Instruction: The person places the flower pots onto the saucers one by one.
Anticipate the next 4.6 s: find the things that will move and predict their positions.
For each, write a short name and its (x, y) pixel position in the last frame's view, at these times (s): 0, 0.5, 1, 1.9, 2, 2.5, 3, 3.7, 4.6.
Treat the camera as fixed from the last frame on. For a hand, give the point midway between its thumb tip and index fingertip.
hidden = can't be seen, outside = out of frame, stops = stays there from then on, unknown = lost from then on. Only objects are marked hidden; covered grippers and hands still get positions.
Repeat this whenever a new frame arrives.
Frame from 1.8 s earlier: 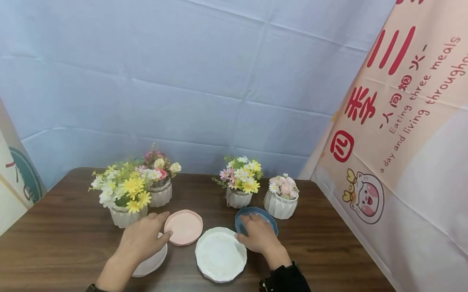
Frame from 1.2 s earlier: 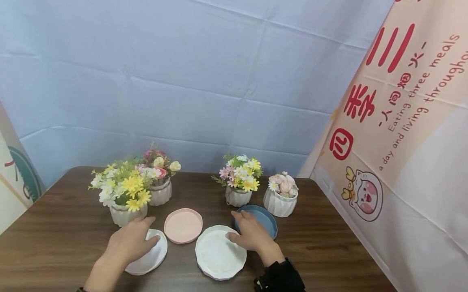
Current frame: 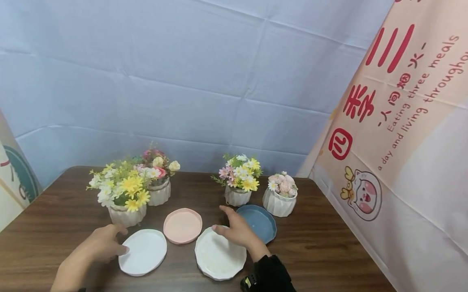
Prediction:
left hand: (134, 243) (129, 251) stops
right hand: (222, 216) (210, 213) (196, 212) (170, 211) (168, 211) (156, 210) (155, 208) (139, 208) (132, 203)

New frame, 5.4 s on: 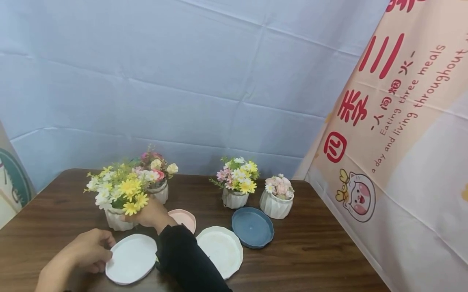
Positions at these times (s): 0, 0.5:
small white saucer: (131, 259) (114, 256)
left hand: (118, 253) (99, 253)

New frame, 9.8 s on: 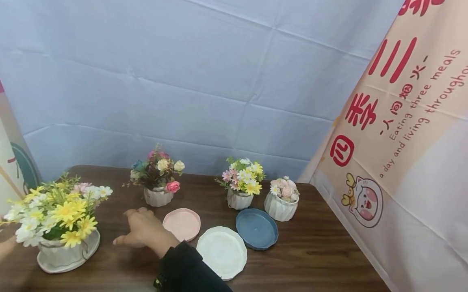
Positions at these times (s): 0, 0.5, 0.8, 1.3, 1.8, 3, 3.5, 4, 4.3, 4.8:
right hand: (126, 228) (146, 223) (154, 224) (162, 224) (173, 226) (190, 219) (194, 219) (198, 213) (199, 215) (200, 222)

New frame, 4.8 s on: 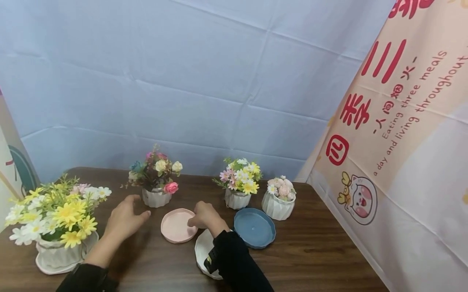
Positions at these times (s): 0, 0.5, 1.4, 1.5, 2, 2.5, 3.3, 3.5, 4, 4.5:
pink saucer: (179, 225) (178, 225) (177, 224) (177, 225) (177, 224) (177, 224) (174, 225) (166, 228) (157, 230) (155, 226)
left hand: (150, 204) (149, 198) (155, 190) (155, 189) (162, 186) (160, 186) stops
right hand: (198, 222) (202, 220) (201, 221) (200, 223) (200, 222) (200, 223) (199, 223) (193, 226) (183, 228) (181, 227)

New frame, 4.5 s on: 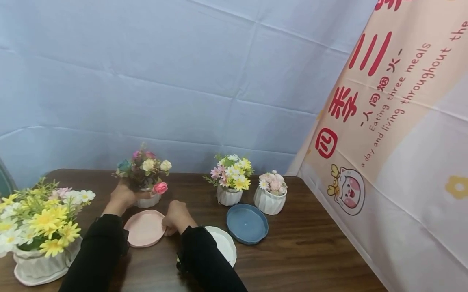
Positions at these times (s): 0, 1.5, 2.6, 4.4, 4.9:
white pot of multicolored roses: (143, 179) hidden (141, 175) (140, 205) (139, 209)
right hand: (173, 227) (171, 225) (170, 224) (169, 210) (170, 216)

